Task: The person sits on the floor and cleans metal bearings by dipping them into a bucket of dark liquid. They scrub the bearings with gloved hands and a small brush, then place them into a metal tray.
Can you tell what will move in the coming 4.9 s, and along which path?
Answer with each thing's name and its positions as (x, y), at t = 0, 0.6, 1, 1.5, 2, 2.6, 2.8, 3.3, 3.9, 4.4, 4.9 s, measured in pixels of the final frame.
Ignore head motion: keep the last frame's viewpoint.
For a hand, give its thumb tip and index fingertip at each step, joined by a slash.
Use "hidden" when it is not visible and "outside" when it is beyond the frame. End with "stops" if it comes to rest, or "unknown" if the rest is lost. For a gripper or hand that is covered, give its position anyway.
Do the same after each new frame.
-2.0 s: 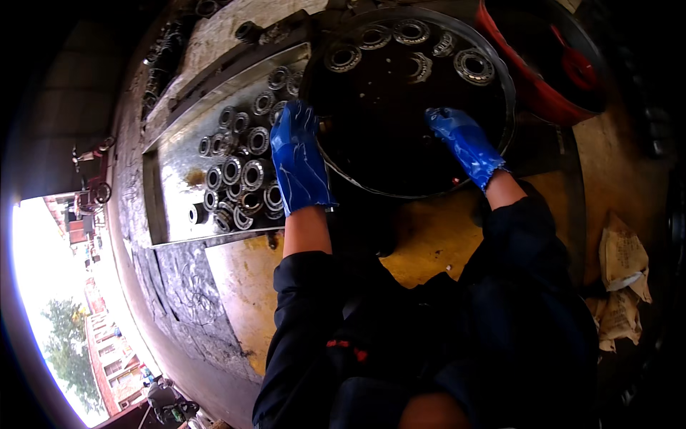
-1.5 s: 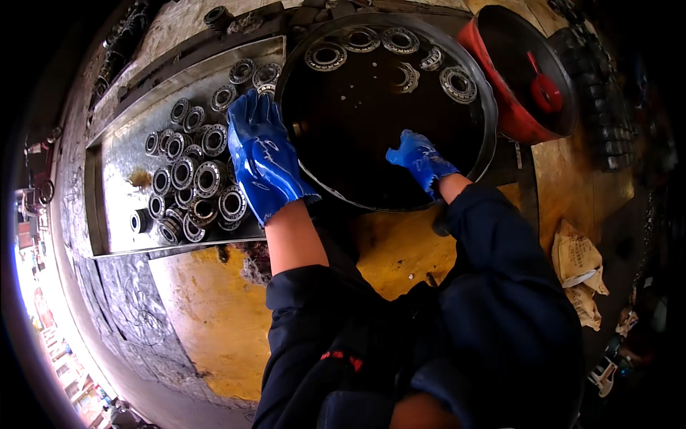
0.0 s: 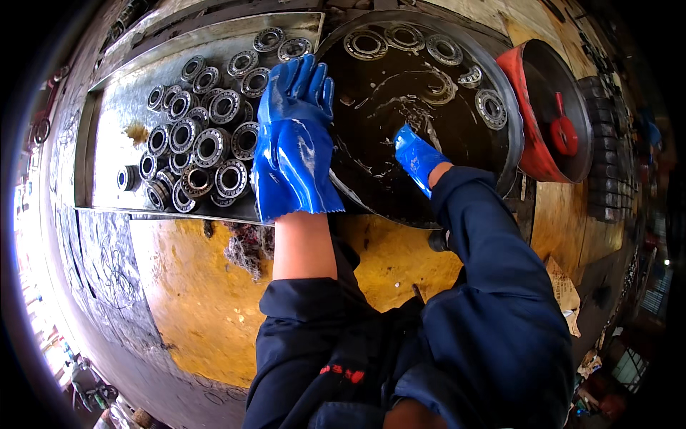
steel roller bearing: hidden (399, 156) hidden hidden hidden (429, 170) (437, 166) hidden hidden hidden hidden
left hand: (279, 76)/(297, 64) (287, 67)/(306, 57) (287, 70)/(310, 59) (291, 70)/(312, 53) (288, 74)/(312, 58) (289, 66)/(312, 51) (284, 67)/(308, 52) (285, 67)/(311, 52) (293, 57)/(317, 45) (295, 49)/(326, 40) (424, 148)/(387, 117)
right hand: (403, 157)/(404, 156) (387, 174)/(389, 164) (412, 173)/(420, 163) (409, 178)/(421, 162) (406, 180)/(414, 168) (425, 186)/(424, 174) (429, 187)/(423, 179) (426, 186)/(430, 179) (430, 192)/(432, 182) (430, 188)/(429, 181) (423, 180)/(420, 172)

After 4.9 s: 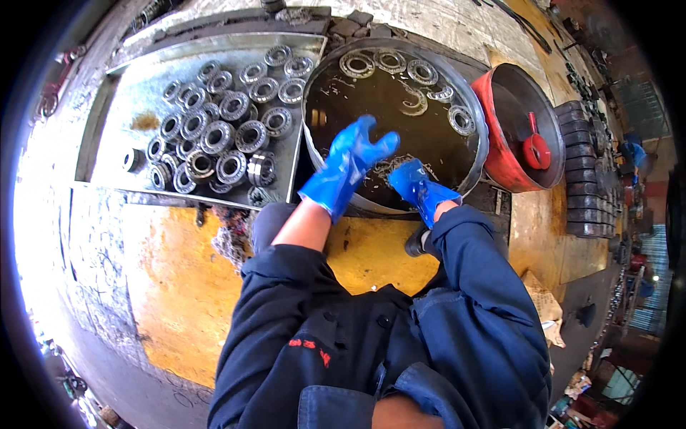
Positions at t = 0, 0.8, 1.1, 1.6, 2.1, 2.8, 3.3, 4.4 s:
left hand: (396, 140)/(369, 120) (369, 165)/(353, 144) (376, 167)/(363, 146) stops

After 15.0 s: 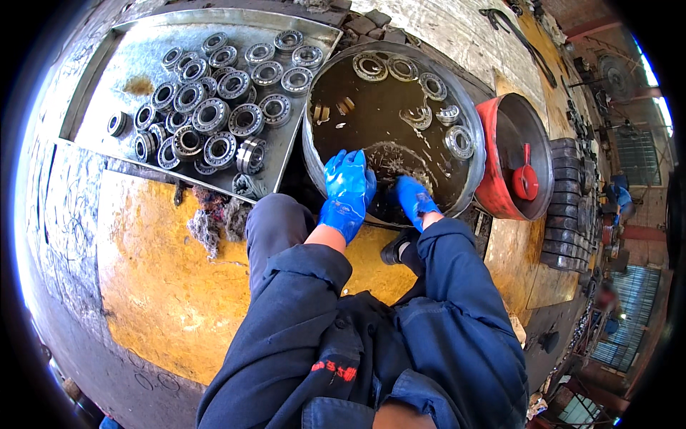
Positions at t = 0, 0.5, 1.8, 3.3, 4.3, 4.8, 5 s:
right hand: (389, 189)/(391, 189) (392, 191)/(395, 187) (389, 196)/(392, 192) (390, 193)/(390, 190) (385, 193)/(389, 190) (382, 192)/(386, 192) (382, 201)/(385, 194)

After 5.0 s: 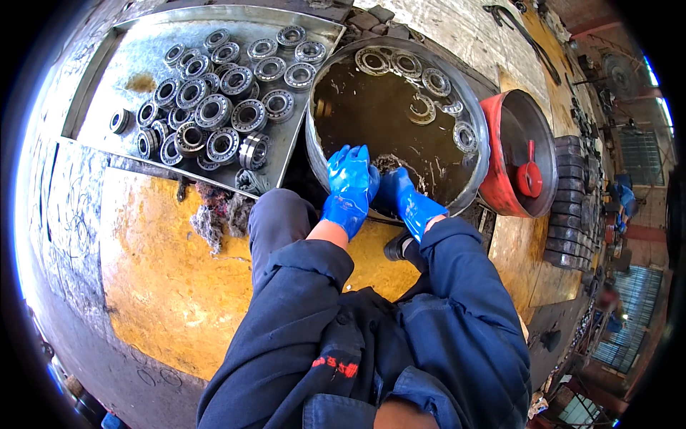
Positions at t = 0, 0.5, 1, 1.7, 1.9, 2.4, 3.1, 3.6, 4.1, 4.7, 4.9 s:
steel roller bearing: hidden hidden hidden hidden hidden (416, 160) (425, 155) (428, 152) (412, 149) (407, 148) (406, 148)
right hand: (385, 197)/(388, 189) (384, 190)/(388, 187) (387, 188)/(389, 183) (385, 187)/(389, 186) (376, 189)/(382, 186) (432, 166)/(432, 168) (441, 163)/(435, 163) (444, 163)/(440, 159) (435, 158)/(427, 159) (424, 158)/(424, 153) (425, 157)/(425, 155)

